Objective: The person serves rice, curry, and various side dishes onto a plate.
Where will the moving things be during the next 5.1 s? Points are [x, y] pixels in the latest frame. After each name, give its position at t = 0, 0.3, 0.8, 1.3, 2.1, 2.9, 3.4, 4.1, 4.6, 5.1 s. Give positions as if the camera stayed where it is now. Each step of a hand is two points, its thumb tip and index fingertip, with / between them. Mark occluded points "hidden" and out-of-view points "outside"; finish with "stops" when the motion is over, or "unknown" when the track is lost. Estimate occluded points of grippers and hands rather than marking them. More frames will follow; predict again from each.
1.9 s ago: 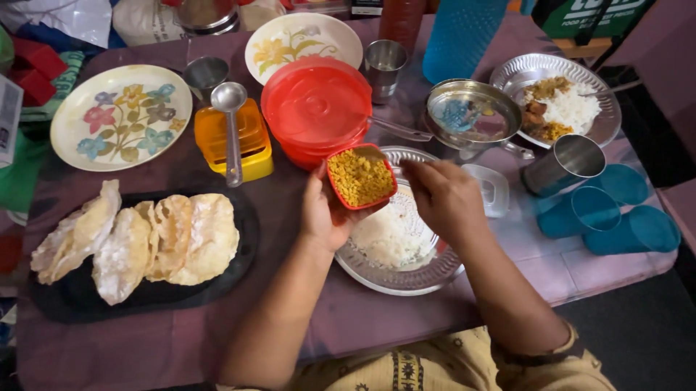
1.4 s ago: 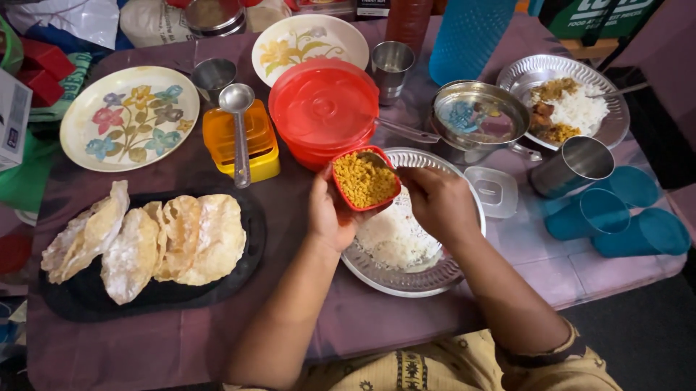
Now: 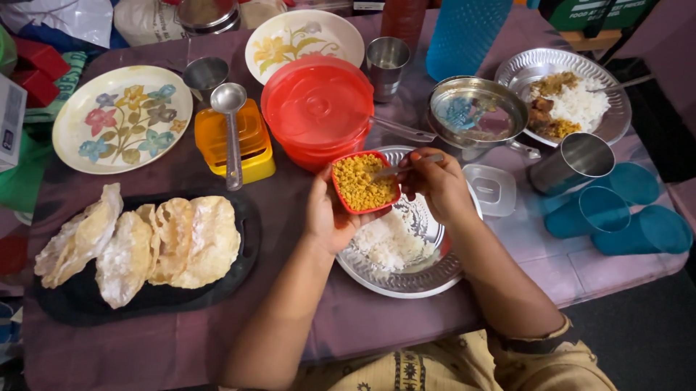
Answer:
small red square container of yellow dal: [364, 182] [366, 184] [347, 182] [344, 178] [358, 182] [360, 183] [362, 182] [340, 172] [340, 173] [347, 177]
small steel spoon: [405, 167] [410, 168] [430, 166] [405, 182] [395, 174] [393, 178] [395, 172] [428, 163] [408, 177] [442, 159]
left hand: [326, 165]/[366, 161] [326, 164]/[367, 160] [311, 158]/[348, 158] [305, 157]/[347, 154] [319, 159]/[360, 158] [322, 164]/[360, 161] [323, 163]/[368, 162] [296, 154]/[334, 146] [296, 155]/[334, 148] [304, 157]/[346, 151]
right hand: [420, 156]/[412, 160] [436, 156]/[430, 158] [469, 156]/[459, 155] [414, 188]/[407, 178] [407, 192]/[404, 181] [415, 173]/[401, 173] [422, 165]/[407, 166] [462, 158]/[448, 159] [418, 180]/[413, 174] [476, 157]/[460, 154]

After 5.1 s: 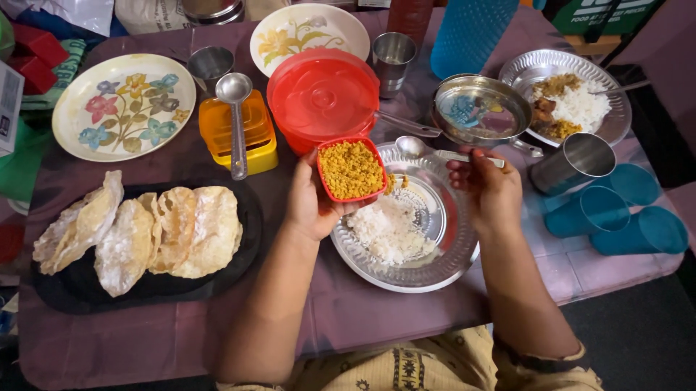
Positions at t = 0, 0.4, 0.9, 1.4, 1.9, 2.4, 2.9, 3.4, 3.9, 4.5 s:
small red square container of yellow dal: [351, 171] [379, 181] [376, 183] [381, 181] [393, 190] [393, 180] [407, 176] [413, 127] [409, 100] [403, 102]
small steel spoon: [446, 154] [403, 168] [401, 169] [406, 168] [407, 176] [423, 166] [435, 163] [447, 110] [438, 98] [430, 87]
clear square plastic lid: [497, 187] [497, 187] [504, 184] [518, 181] [426, 165] [395, 170] [409, 169] [415, 119] [410, 94] [405, 96]
left hand: [309, 149]/[350, 145] [340, 155]/[383, 156] [340, 157]/[382, 158] [345, 155]/[387, 157] [356, 159]/[398, 158] [366, 166]/[392, 164] [381, 159]/[403, 162] [368, 152]/[359, 140] [355, 162]/[351, 155] [350, 164]/[348, 163]
right hand: [480, 153]/[465, 150] [438, 165]/[425, 164] [504, 195]/[522, 181] [523, 190]/[547, 167] [434, 197]/[439, 193] [414, 220]/[395, 205] [432, 175]/[420, 163] [431, 124]/[426, 117] [417, 101]/[428, 91] [393, 105]/[396, 104]

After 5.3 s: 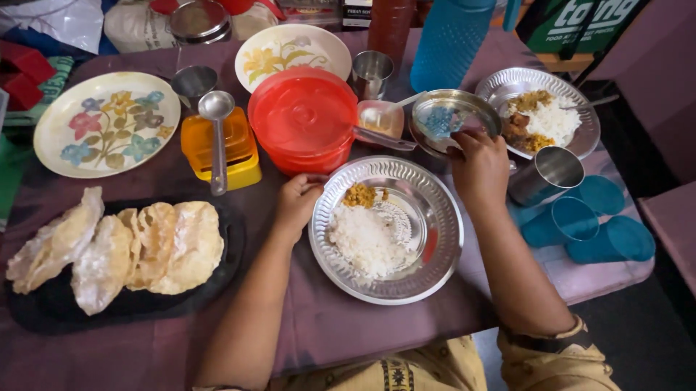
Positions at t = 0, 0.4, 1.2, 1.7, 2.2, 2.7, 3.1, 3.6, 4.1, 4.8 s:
long steel ladle: [219, 137] [219, 137] [231, 136] [401, 119] [401, 142] [399, 147] [407, 140] [406, 139] [411, 138] [448, 148]
orange square plastic lid: [217, 139] [217, 139] [214, 143] [220, 129] [190, 140] [223, 119] [292, 95] [305, 115] stops
yellow square container of meat curry: [227, 163] [227, 163] [227, 163] [227, 163] [227, 163] [227, 163] [227, 163] [227, 163] [229, 150] [326, 186]
left hand: [322, 187]/[328, 180] [302, 185]/[296, 181] [213, 170]/[179, 149] [252, 146]/[198, 121] [257, 144]/[201, 110] [251, 122]/[197, 114] [325, 115]/[276, 99] [243, 158]/[185, 158] [225, 164]/[218, 154] [287, 208]/[291, 183]
right hand: [451, 151]/[452, 134] [430, 159]/[430, 142] [264, 166]/[236, 146] [411, 157]/[418, 138] [423, 173]/[427, 158] [419, 177]/[426, 164] [425, 173]/[432, 160] [425, 171]/[432, 159] [429, 171]/[437, 158] [501, 172]/[500, 157]

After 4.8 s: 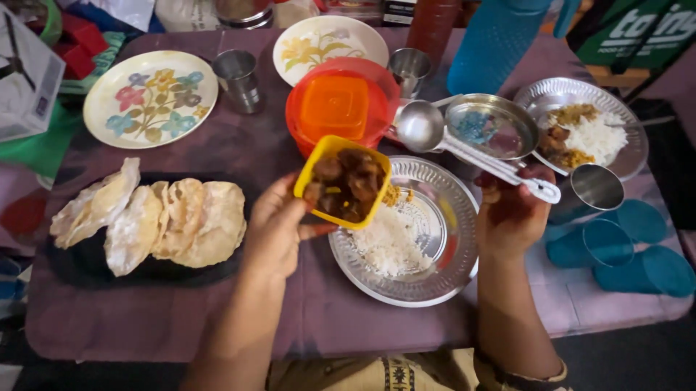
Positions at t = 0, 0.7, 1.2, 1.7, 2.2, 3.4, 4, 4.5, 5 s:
long steel ladle: [474, 156] [439, 129] [411, 122] [445, 143] [427, 173] [510, 196] [456, 192] [456, 195] [508, 200]
yellow square container of meat curry: [344, 182] [380, 184] [396, 182] [349, 173] [344, 172] [352, 173] [360, 174] stops
left hand: [304, 199]/[311, 174] [342, 195]/[349, 173] [385, 217]/[361, 150] [378, 215]/[319, 142] [374, 201]/[301, 142] [368, 210]/[312, 140] [372, 210]/[316, 139] [373, 216]/[322, 141] [372, 216]/[319, 142]
right hand: [528, 188]/[529, 172] [482, 172]/[486, 158] [462, 144]/[461, 136] [489, 174]/[496, 158] [456, 189]/[458, 178] [568, 196]/[557, 192] [487, 187]/[482, 186] [477, 202]/[478, 196] [569, 200]/[561, 196]

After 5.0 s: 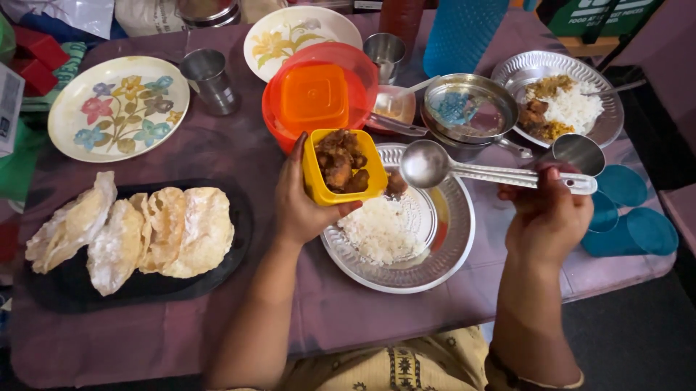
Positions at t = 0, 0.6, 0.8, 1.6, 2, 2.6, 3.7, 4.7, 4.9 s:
long steel ladle: [495, 175] [420, 168] [421, 164] [427, 167] [406, 169] [415, 160] [412, 155] [415, 158] [428, 154]
yellow square container of meat curry: [344, 166] [344, 168] [345, 167] [340, 164] [337, 165] [339, 169] [337, 183] [347, 178] [348, 180]
left hand: [362, 204]/[300, 135] [364, 200]/[300, 137] [364, 207]/[305, 136] [361, 201]/[299, 134] [351, 198]/[301, 133] [346, 204]/[306, 135] [338, 207]/[316, 145] [355, 210]/[316, 141] [357, 212]/[317, 142]
right hand: [554, 169]/[546, 166] [460, 159]/[454, 155] [462, 153]/[455, 152] [475, 169]/[476, 158] [441, 185]/[444, 178] [457, 177]/[456, 167] [445, 140]/[437, 137] [456, 148]/[443, 146] [472, 144]/[462, 142]

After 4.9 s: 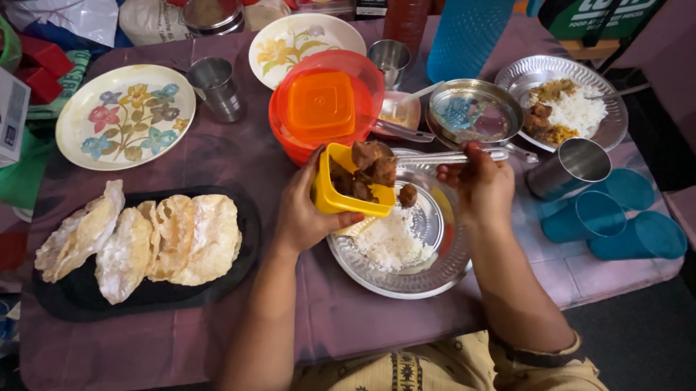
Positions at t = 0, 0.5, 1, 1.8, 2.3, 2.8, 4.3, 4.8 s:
long steel ladle: [433, 159] [477, 180] [468, 176] [511, 156] [487, 129] [487, 129] [487, 129] [484, 123]
orange square plastic lid: [321, 104] [321, 104] [321, 104] [321, 104] [321, 104] [314, 105] [212, 138] [225, 148]
yellow square container of meat curry: [353, 185] [347, 174] [348, 176] [343, 173] [283, 150] [231, 157] [224, 155] [231, 170]
left hand: [363, 217]/[323, 147] [357, 205]/[309, 139] [357, 204]/[313, 139] [350, 205]/[310, 138] [310, 182]/[256, 137] [277, 158]/[188, 165] [261, 161]/[211, 160] [271, 179]/[219, 170]
right hand: [476, 148]/[466, 146] [524, 172]/[512, 174] [500, 174]/[494, 171] [557, 173]/[550, 169] [528, 164]/[515, 159] [347, 134]/[347, 102] [250, 183]/[238, 127] [490, 135]/[495, 116]

